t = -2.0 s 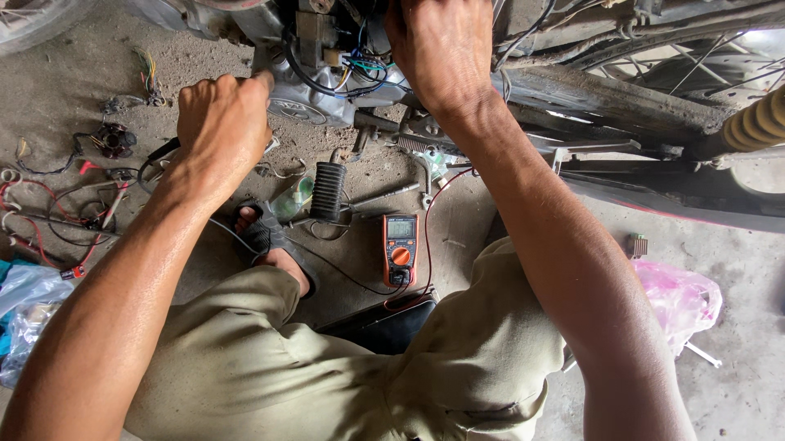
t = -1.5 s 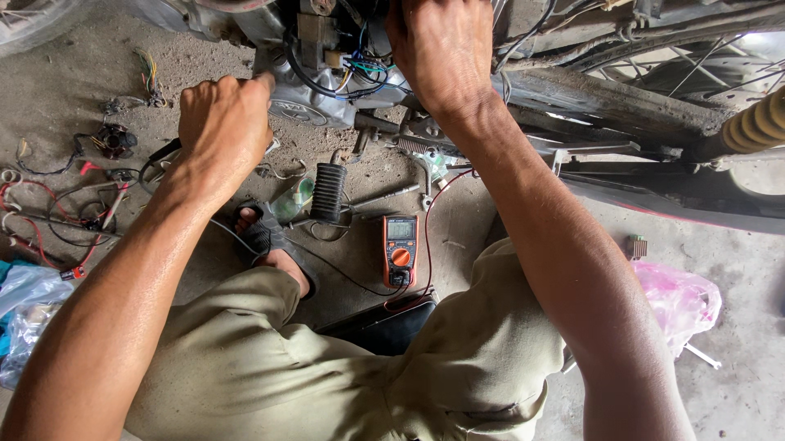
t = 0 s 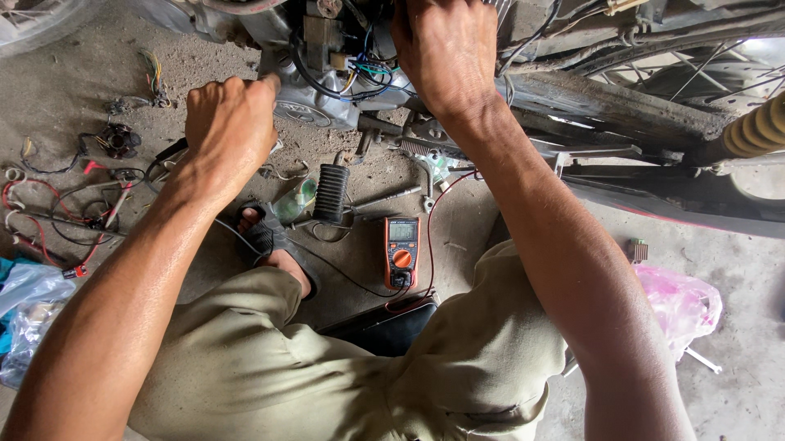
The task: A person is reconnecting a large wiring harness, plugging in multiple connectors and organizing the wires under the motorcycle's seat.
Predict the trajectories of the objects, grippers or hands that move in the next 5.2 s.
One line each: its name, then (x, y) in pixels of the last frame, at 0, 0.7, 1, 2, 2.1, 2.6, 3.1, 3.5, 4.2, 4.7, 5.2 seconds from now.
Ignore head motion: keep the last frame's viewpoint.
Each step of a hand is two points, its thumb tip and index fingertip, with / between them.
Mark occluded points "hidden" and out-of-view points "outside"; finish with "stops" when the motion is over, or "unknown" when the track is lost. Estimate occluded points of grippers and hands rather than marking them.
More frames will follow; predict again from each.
red multimeter probe with lead: hidden hidden hidden hidden hidden hidden hidden hidden (448, 171) (446, 189) (453, 149)
left hand: (258, 114)/(268, 101) (267, 129)/(271, 97) (276, 97)/(275, 136) (285, 124)/(286, 134) (285, 119)/(286, 130) (281, 110)/(285, 120) (277, 103)/(282, 115) (297, 92)/(302, 117) (290, 108)/(293, 99) (406, 166)/(430, 142) (429, 184)/(437, 171)
right hand: (399, 3)/(414, 10) (405, 4)/outside (407, 6)/(410, 3) (404, 41)/(410, 13) (405, 40)/(410, 16) (402, 42)/(408, 17) (407, 40)/(411, 16) (422, 44)/(427, 29) (422, 156)/(420, 153) (457, 197)/(453, 195) (477, 160)/(480, 167)

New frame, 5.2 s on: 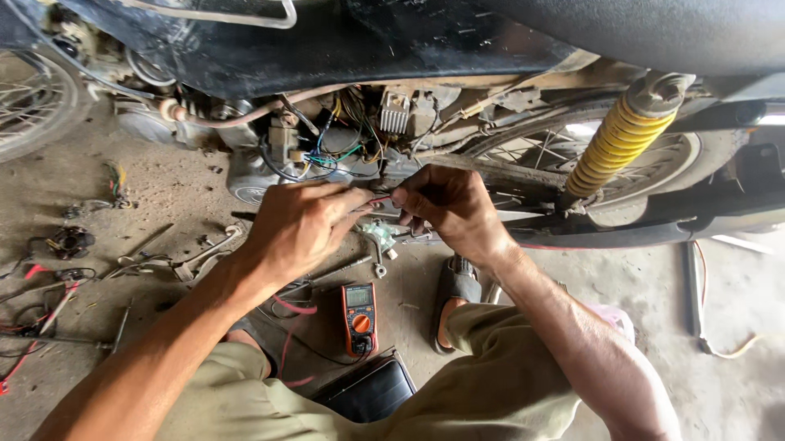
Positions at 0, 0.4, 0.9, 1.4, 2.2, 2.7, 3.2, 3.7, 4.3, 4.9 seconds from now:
red multimeter probe with lead: (379, 198) (401, 216) (310, 160) (329, 192) (326, 199) (327, 200) (328, 201) (331, 198) (337, 199) (324, 202)
black multimeter probe with lead: hidden hidden (289, 184) (313, 199) (320, 204) (320, 204) (321, 205) (325, 203) (331, 204) (320, 207)
left hand: (366, 226)/(372, 218) (372, 233)/(388, 219) (313, 182)/(320, 174) (339, 207)/(352, 198) (351, 212)/(353, 206) (349, 213)/(352, 209) (347, 212)/(351, 207) (349, 213)/(355, 206) (355, 213)/(361, 205) (345, 214)/(345, 206)
right hand: (394, 202)/(398, 208) (422, 220)/(424, 221) (409, 237)/(416, 202) (403, 221)/(405, 215) (395, 229)/(407, 215) (404, 237)/(413, 224) (408, 238)/(423, 223) (420, 217)/(426, 203) (476, 151)/(488, 139) (462, 123)/(450, 124)

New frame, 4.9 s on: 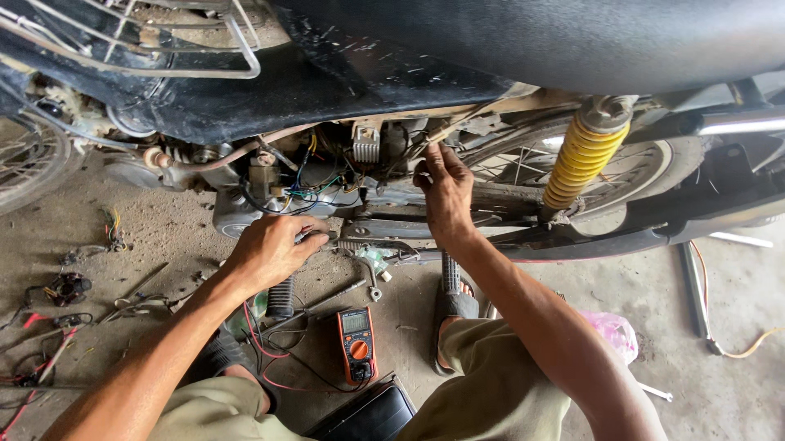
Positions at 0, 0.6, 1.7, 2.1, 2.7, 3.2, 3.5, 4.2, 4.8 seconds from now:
red multimeter probe with lead: (303, 235) (284, 241) (293, 236) (300, 238) (331, 237) (331, 241) (337, 239) hidden hidden
black multimeter probe with lead: (299, 240) (280, 247) (288, 242) (297, 243) hidden hidden hidden hidden hidden
left hand: (323, 245)/(324, 236) (307, 249)/(307, 239) (311, 256)/(311, 251) (321, 257)/(317, 248) (342, 247)/(338, 240) (340, 257)/(335, 249) (346, 254)/(339, 252) (376, 226)/(369, 181) (376, 212)/(365, 175)
right hand: (432, 148)/(422, 150) (436, 144)/(435, 162) (405, 165)/(407, 162) (411, 169)/(414, 173) (382, 140)/(389, 135) (418, 178)/(418, 144) (415, 171)/(416, 163) (411, 163)/(411, 159) (441, 211)/(440, 202)

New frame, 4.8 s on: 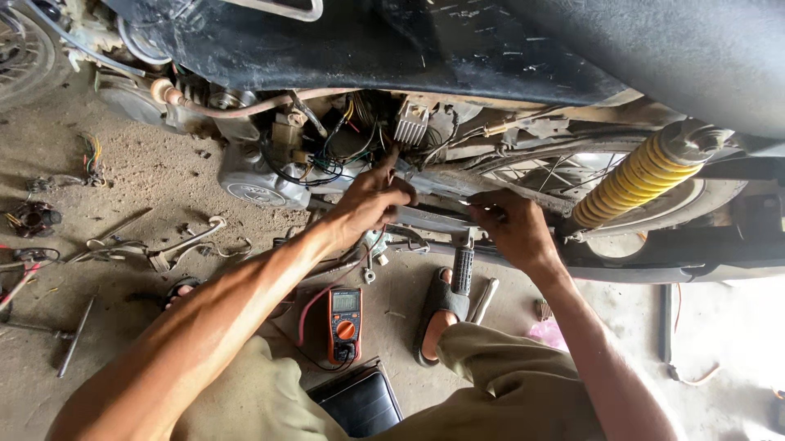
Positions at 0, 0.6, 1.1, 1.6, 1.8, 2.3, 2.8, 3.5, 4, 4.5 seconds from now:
red multimeter probe with lead: hidden hidden (390, 165) (383, 163) (385, 161) (385, 170) (385, 177) (372, 171) (317, 218) (256, 248)
black multimeter probe with lead: hidden hidden hidden hidden hidden hidden hidden (360, 238) (297, 251) (223, 267)
left hand: (409, 202)/(400, 160) (389, 201)/(390, 155) (406, 184)/(391, 144) (404, 179)/(385, 139) (407, 180)/(390, 140) (402, 190)/(389, 146) (399, 198)/(387, 177) (401, 194)/(395, 159) (345, 234)/(359, 220) (293, 216)/(300, 211)
right hand: (473, 212)/(472, 202) (410, 211)/(412, 170) (395, 214)/(426, 156) (390, 211)/(421, 145) (388, 212)/(419, 151) (388, 214)/(423, 151) (389, 215)/(410, 164) (399, 215)/(417, 164) (379, 222)/(374, 218) (372, 178)/(374, 189)

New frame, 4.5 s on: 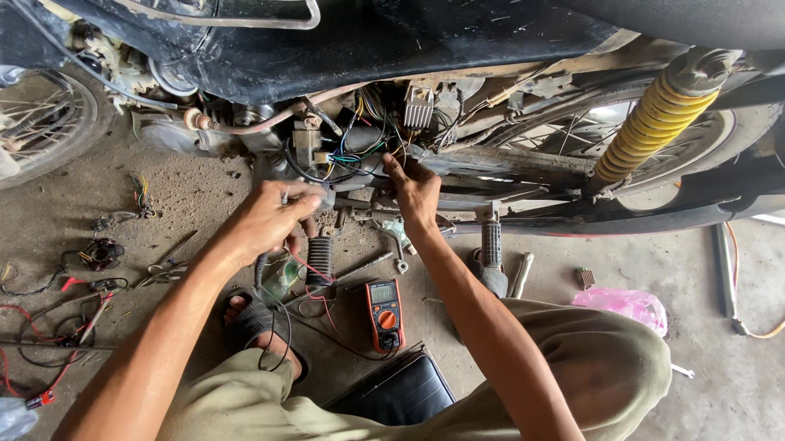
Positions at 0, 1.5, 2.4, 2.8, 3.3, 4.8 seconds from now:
gray ignition module box with connector: (307, 145) (307, 145) (320, 149) (319, 152) (320, 149) (330, 124)
red multimeter probe with lead: (288, 243) (287, 227) (300, 215) hidden hidden hidden
black multimeter probe with lead: (261, 263) (270, 253) (286, 235) (286, 241) (287, 242) hidden
thin black harness wire: (395, 152) (399, 157) (370, 170) hidden hidden (367, 165)
left hand: (316, 208)/(323, 204) (308, 175)/(287, 180) (323, 162)/(311, 180) (311, 173)/(304, 184) (317, 187)/(308, 190) (323, 132)/(294, 132)
right hand: (385, 163)/(389, 175) (410, 171)/(402, 171) (351, 197)/(353, 196) (330, 175)/(337, 173) (336, 158)/(336, 167) (358, 175)/(355, 174)

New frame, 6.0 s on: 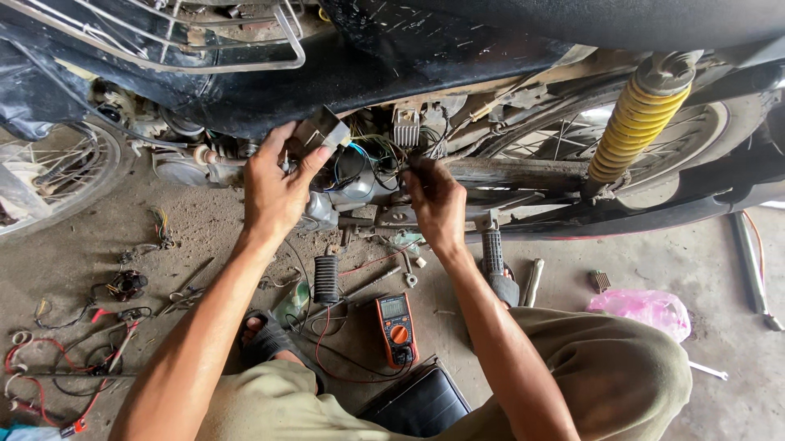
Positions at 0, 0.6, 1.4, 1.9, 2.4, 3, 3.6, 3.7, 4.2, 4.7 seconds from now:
gray ignition module box with connector: (320, 132) (301, 138) (309, 167) (307, 157) (309, 155) (311, 155) (311, 156) (310, 156) (308, 160) (304, 164)
thin black harness wire: (400, 179) (392, 167) (363, 217) (364, 209) (383, 181) (400, 175) (367, 200) (364, 199) (363, 210) (379, 203)
left hand: (327, 152)/(299, 131) (303, 151)/(284, 150) (305, 171)/(286, 164) (305, 161)/(293, 165) (312, 170)/(301, 152) (315, 173)/(304, 152) (313, 174)/(302, 157) (312, 175)/(300, 157) (310, 181)/(298, 158) (304, 182)/(293, 161)
right hand: (404, 176)/(407, 171) (404, 175)/(401, 181) (367, 230)/(371, 236) (369, 218)/(370, 227) (391, 180)/(389, 184) (405, 185)/(404, 190) (370, 207)/(375, 228) (366, 208)/(378, 231) (366, 225)/(377, 237) (393, 216)/(388, 223)

